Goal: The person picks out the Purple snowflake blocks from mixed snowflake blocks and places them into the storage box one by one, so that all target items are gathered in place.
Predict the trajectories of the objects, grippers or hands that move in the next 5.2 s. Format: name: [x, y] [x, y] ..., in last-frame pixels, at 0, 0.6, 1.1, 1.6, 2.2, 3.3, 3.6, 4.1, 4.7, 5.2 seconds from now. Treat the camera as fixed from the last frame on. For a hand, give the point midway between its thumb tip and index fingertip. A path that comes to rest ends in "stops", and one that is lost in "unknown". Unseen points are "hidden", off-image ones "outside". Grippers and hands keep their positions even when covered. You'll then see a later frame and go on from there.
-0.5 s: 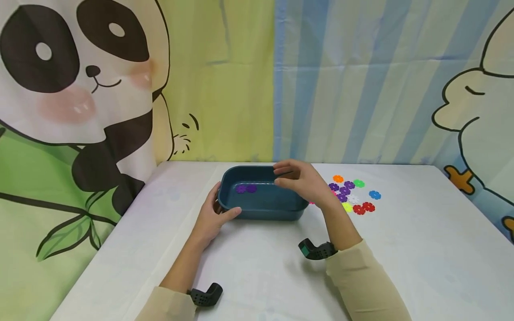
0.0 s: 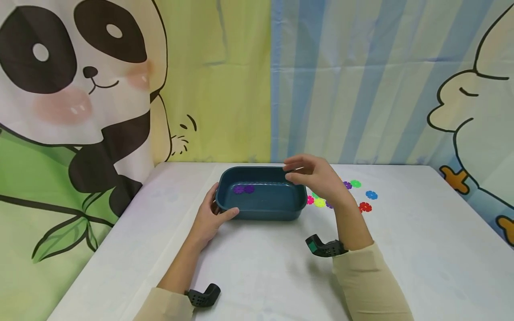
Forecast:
purple snowflake block: [329, 204] [329, 204] [329, 204] [329, 204] [329, 204] [329, 204] [331, 203] [331, 202] [330, 198] [330, 186]
right hand: [284, 170] [299, 166] [311, 168] [320, 171] [329, 181] [330, 206] [331, 206] [330, 204] [328, 199] [329, 186]

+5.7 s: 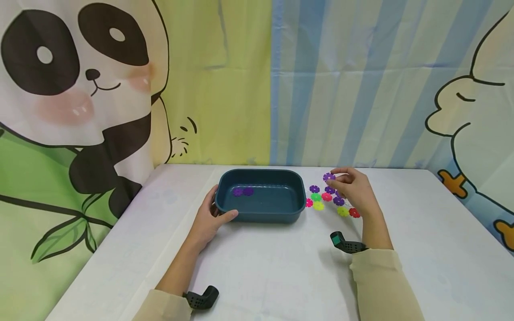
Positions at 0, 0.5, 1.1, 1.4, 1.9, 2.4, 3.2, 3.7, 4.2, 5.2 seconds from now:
purple snowflake block: [328, 177] [331, 164] [316, 160] [309, 161] [302, 161] [293, 162] [277, 168] [270, 170] [266, 172] [261, 192]
right hand: [329, 176] [331, 162] [317, 158] [309, 160] [301, 160] [293, 161] [276, 167] [269, 170] [264, 172] [260, 192]

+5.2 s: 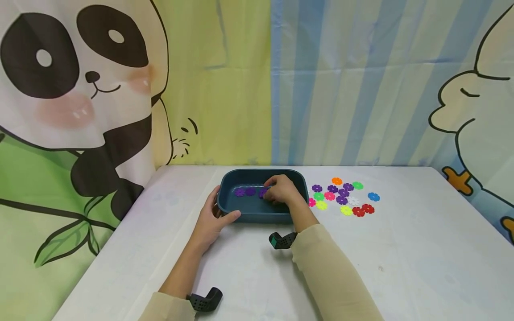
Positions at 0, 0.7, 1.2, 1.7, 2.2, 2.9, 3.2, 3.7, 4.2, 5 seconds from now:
right hand: [262, 192] [258, 188] [261, 183] [265, 179] [275, 170] [293, 157] [303, 152] [313, 148] [321, 148] [337, 148]

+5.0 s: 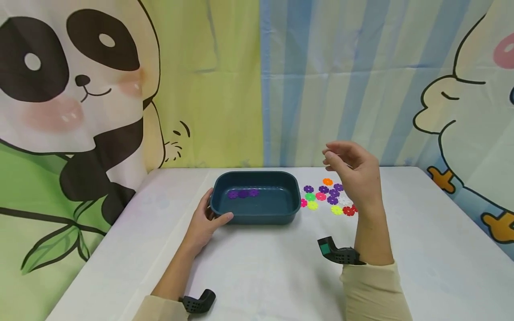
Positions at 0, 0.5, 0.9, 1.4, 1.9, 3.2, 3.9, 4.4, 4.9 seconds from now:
right hand: [326, 149] [336, 152] [341, 153] [347, 158] [347, 164] [335, 194] [331, 199] stops

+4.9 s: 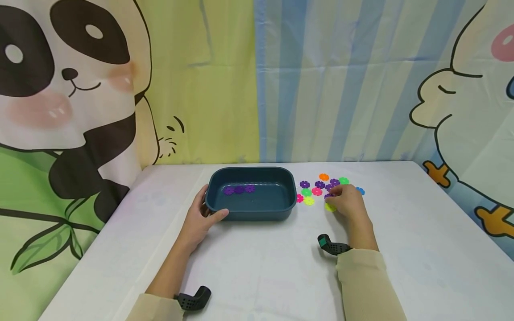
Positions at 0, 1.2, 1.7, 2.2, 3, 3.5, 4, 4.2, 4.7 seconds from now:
purple snowflake block: [328, 196] [328, 194] [328, 186] [329, 178] [330, 163] [318, 154] [314, 152] [312, 151] [306, 152]
right hand: [327, 197] [325, 197] [325, 187] [327, 177] [329, 160] [317, 152] [314, 149] [311, 149] [306, 150]

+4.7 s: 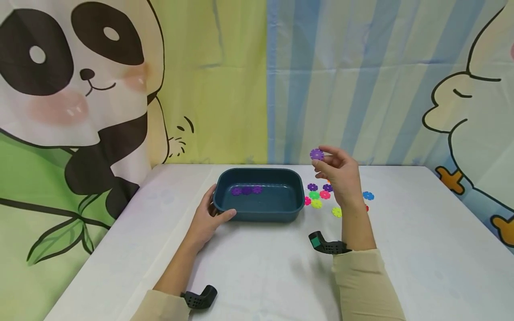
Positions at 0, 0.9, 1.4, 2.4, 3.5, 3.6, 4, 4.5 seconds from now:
purple snowflake block: [316, 154] [299, 161] [282, 166] [267, 170] [267, 189] stops
right hand: [315, 152] [296, 159] [280, 165] [265, 170] [267, 188] [266, 188] [266, 185] [265, 184]

